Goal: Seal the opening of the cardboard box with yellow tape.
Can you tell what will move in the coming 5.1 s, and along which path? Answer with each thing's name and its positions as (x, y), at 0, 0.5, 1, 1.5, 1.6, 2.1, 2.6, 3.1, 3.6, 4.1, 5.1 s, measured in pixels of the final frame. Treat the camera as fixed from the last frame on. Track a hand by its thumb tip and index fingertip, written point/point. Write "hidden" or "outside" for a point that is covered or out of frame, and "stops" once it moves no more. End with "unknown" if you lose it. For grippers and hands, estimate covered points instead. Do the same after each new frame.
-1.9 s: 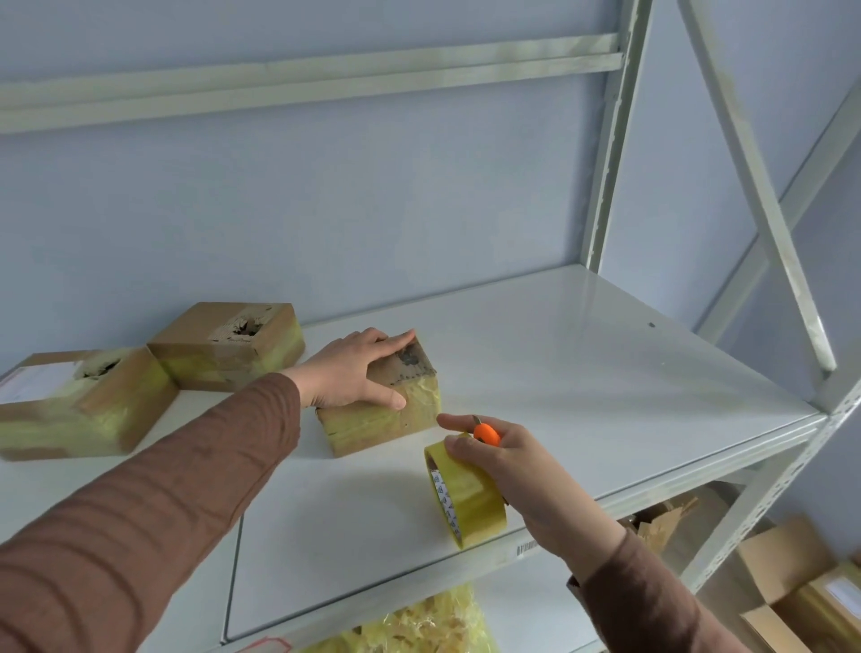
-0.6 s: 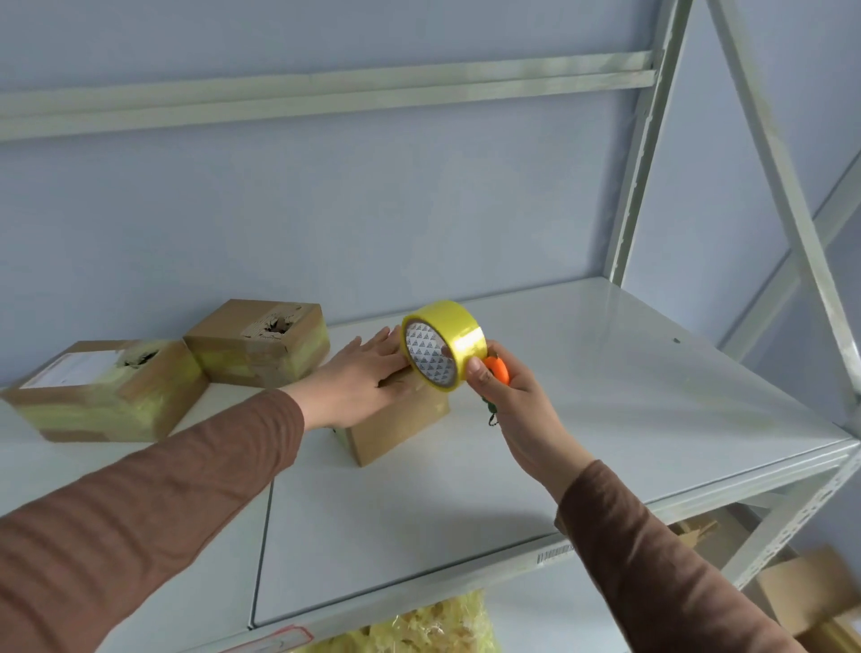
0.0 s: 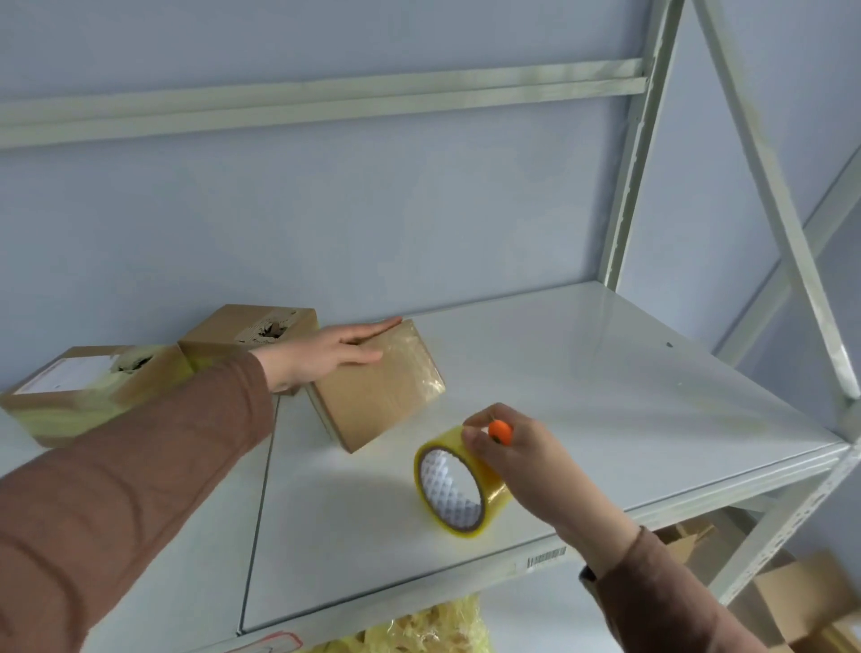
yellow tape roll: (461, 482) (440, 438) (429, 437) (413, 453) (414, 468) (422, 463) (418, 461) (414, 462) (383, 480) (385, 482) (426, 451)
small orange cutter: (500, 431) (487, 422) (457, 418) (436, 423) (437, 426) (473, 405) (426, 371) (448, 375) (420, 366) (424, 363) (451, 408)
left hand: (387, 361)/(408, 325) (382, 368)/(393, 318) (382, 382)/(413, 351) (360, 377)/(415, 361) (371, 381)/(413, 357) (413, 403)/(419, 410) (414, 409)/(427, 416) (405, 413)/(423, 424) (396, 440)/(409, 458) (395, 419)/(408, 434) (408, 309)/(408, 314)
right hand: (465, 423)/(470, 432) (444, 423)/(431, 389) (427, 421)/(407, 395) (408, 431)/(393, 402) (407, 432)/(394, 408) (438, 400)/(448, 375) (422, 373)/(434, 367) (451, 377)/(452, 368) (412, 387)/(414, 361) (417, 375)/(421, 357) (407, 404)/(413, 408)

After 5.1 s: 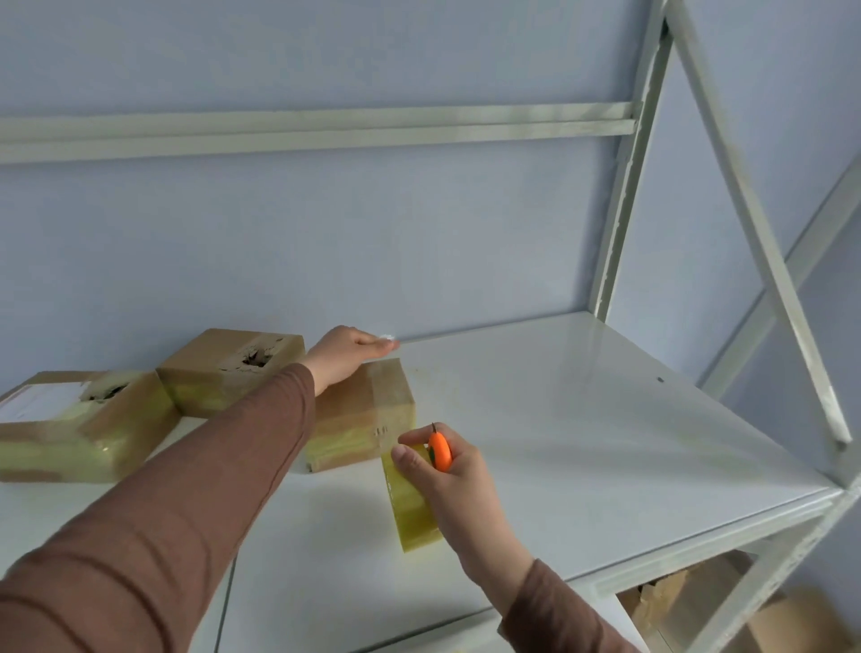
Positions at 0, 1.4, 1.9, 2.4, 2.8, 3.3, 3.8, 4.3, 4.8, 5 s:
yellow tape roll: (413, 498) (421, 497) (412, 398) (389, 358) (432, 483) (435, 453) (421, 456) (404, 464) (417, 422) (405, 380)
small orange cutter: (440, 451) (445, 454) (452, 368) (429, 385) (467, 469) (464, 420) (454, 432) (446, 482) (466, 425) (453, 382)
left hand: (397, 342)/(397, 346) (396, 374)/(394, 360) (373, 387)/(377, 360) (375, 415)/(394, 370) (375, 404)/(402, 363) (358, 370)/(389, 344) (382, 418)/(399, 371) (376, 407)/(406, 379) (388, 411)/(412, 370) (385, 377)/(397, 357)
right hand: (394, 447)/(400, 450) (406, 443)/(409, 446) (422, 362)/(415, 343) (400, 389)/(407, 391) (430, 465)/(468, 488) (422, 410)/(460, 444) (417, 431)/(410, 444) (410, 482)/(419, 493) (427, 418)/(424, 426) (418, 373)/(411, 387)

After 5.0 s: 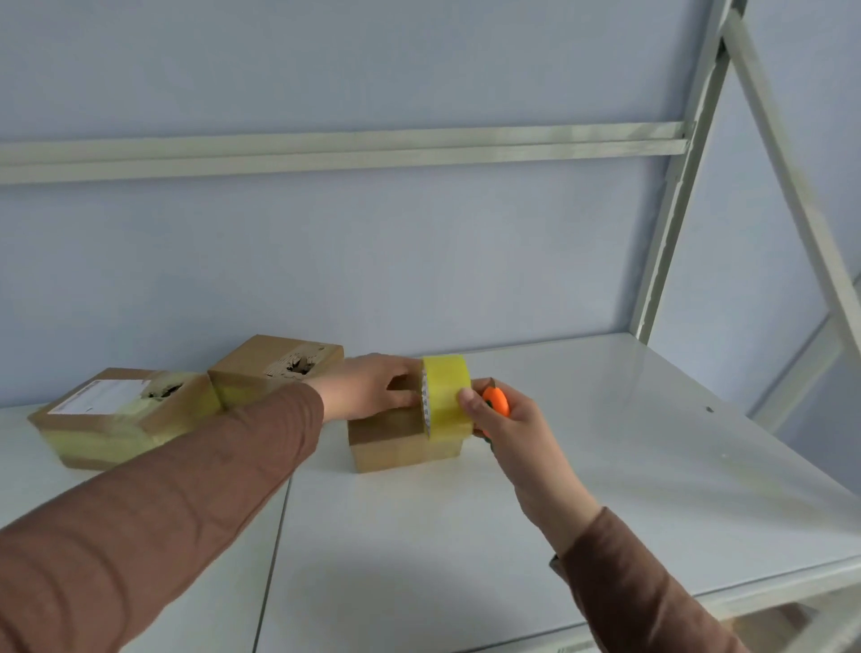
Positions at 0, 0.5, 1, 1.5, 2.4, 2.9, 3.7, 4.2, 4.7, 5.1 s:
yellow tape roll: (447, 397) (438, 368) (468, 510) (467, 510) (457, 516) (446, 511) (324, 590) (248, 527) (253, 540) (271, 526)
small orange cutter: (495, 401) (475, 378) (496, 476) (499, 482) (461, 421) (455, 392) (378, 453) (313, 524) (332, 515) (322, 514)
left hand: (423, 391)/(435, 372) (422, 420)/(432, 370) (421, 411)/(452, 373) (459, 435)/(463, 448) (450, 452)/(471, 470) (445, 451)/(463, 471) (378, 491)/(381, 528) (281, 552)/(313, 501) (303, 572)/(292, 477) (292, 558)/(282, 554)
right hand: (459, 390)/(452, 404) (443, 373)/(449, 388) (461, 472)/(471, 488) (458, 465)/(474, 490) (460, 420)/(463, 410) (443, 400)/(436, 384) (344, 500)/(370, 441) (302, 526)/(305, 522) (316, 517)/(329, 504) (316, 517)/(325, 502)

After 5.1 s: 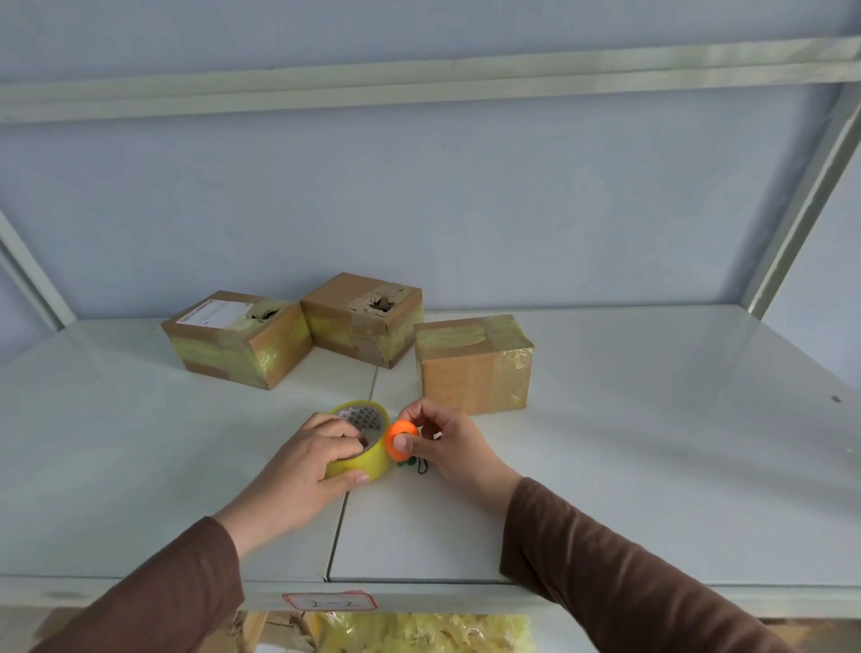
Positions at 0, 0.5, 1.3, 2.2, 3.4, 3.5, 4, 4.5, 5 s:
small taped cardboard box: (474, 364) (474, 364) (473, 379) (479, 380) (512, 394) (525, 416) (520, 439) (527, 435) (529, 428)
left hand: (369, 474)/(361, 469) (410, 432)/(397, 395) (503, 357)/(480, 334) (498, 388)/(485, 333) (484, 328)/(484, 350) (489, 352)/(497, 360) (521, 410)/(515, 365) (479, 366)/(473, 361) (501, 387)/(474, 348)
right hand: (393, 442)/(402, 430) (464, 387)/(462, 382) (522, 357)/(516, 353) (513, 374)/(514, 345) (543, 344)/(536, 351) (561, 364)/(560, 382) (539, 435)/(529, 382) (577, 378)/(560, 375) (571, 400)/(575, 356)

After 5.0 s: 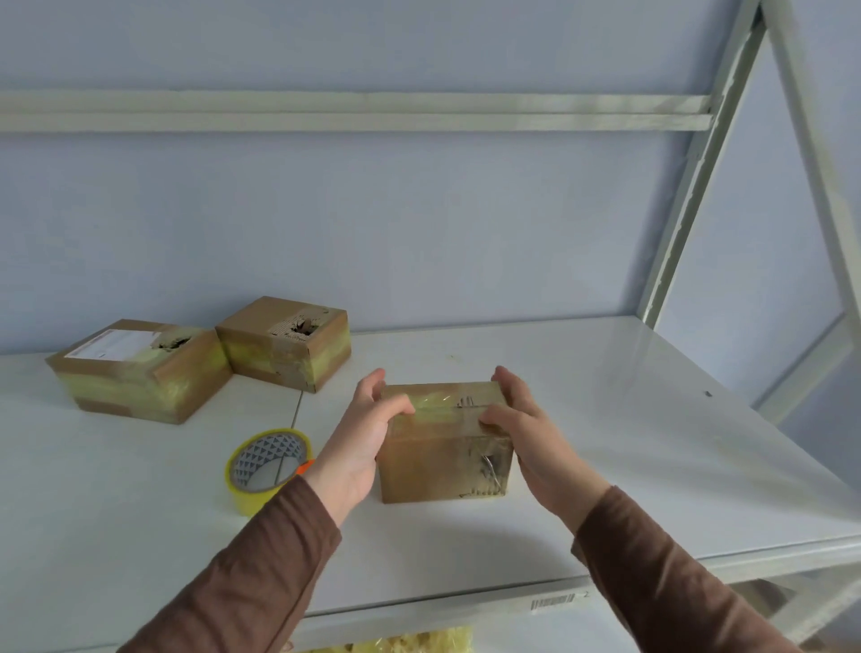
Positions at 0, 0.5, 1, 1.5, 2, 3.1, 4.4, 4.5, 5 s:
small taped cardboard box: (445, 440) (445, 438) (464, 451) (463, 452) (439, 431) (429, 412) stops
yellow tape roll: (269, 470) (269, 470) (269, 470) (269, 470) (269, 470) (284, 468) (397, 495) (403, 491) (467, 545)
small orange cutter: (305, 469) (305, 469) (305, 469) (305, 469) (305, 469) (305, 469) (488, 532) (470, 577) (515, 528)
left hand: (417, 403)/(393, 366) (433, 397)/(417, 390) (448, 414)/(442, 367) (429, 417)/(424, 378) (437, 432)/(418, 413) (300, 492)/(305, 388) (404, 434)/(422, 431) (412, 423)/(430, 423) (427, 302)/(431, 311)
right hand: (481, 410)/(487, 369) (474, 388)/(477, 378) (485, 422)/(482, 379) (486, 447)/(499, 371) (486, 405)/(486, 410) (323, 485)/(344, 422) (437, 512)/(442, 456) (419, 558)/(437, 452) (455, 506)/(443, 498)

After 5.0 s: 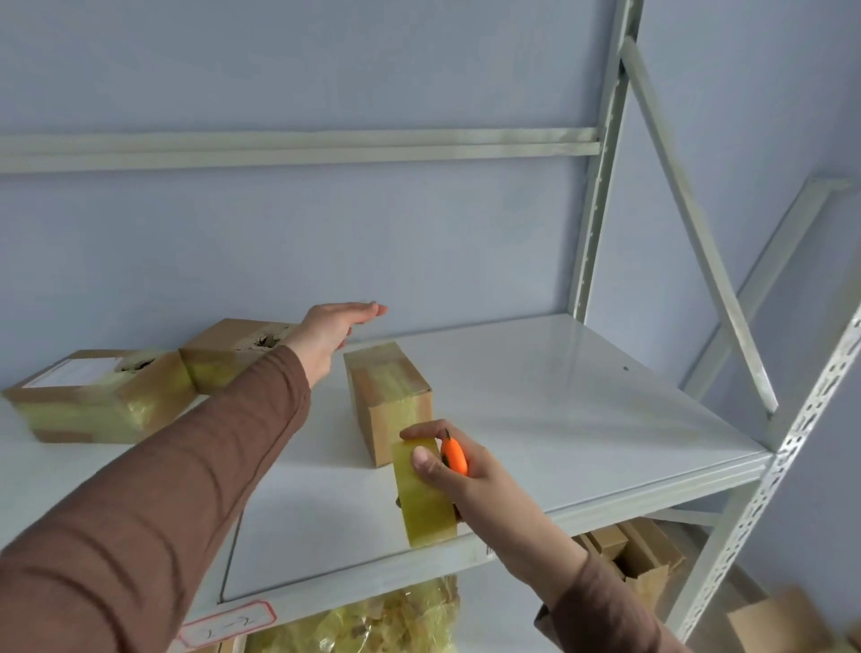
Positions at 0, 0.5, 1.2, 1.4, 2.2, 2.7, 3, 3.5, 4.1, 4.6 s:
small taped cardboard box: (389, 400) (389, 400) (384, 390) (384, 391) (387, 368) (382, 365) (382, 372) (387, 363) (381, 374) (376, 386)
yellow tape roll: (424, 491) (437, 469) (429, 475) (428, 475) (430, 387) (381, 308) (396, 336) (431, 429) (408, 358) (395, 344)
small orange cutter: (455, 456) (454, 420) (442, 431) (441, 431) (468, 354) (425, 327) (436, 339) (456, 387) (455, 366) (436, 373)
left hand: (377, 301)/(381, 309) (381, 328)/(378, 332) (371, 361)/(374, 360) (360, 359)/(357, 356) (393, 361)/(399, 354) (382, 363)/(396, 321) (378, 364)/(393, 328) (387, 334)/(395, 333) (382, 402)/(393, 333) (381, 395)/(393, 364)
right hand: (407, 447)/(398, 446) (420, 416)/(408, 419) (410, 428)/(407, 397) (409, 427)/(407, 398) (433, 339)/(423, 331) (397, 327)/(393, 333) (400, 331)/(397, 349) (415, 382)/(429, 402) (424, 346)/(422, 375) (404, 366)/(409, 377)

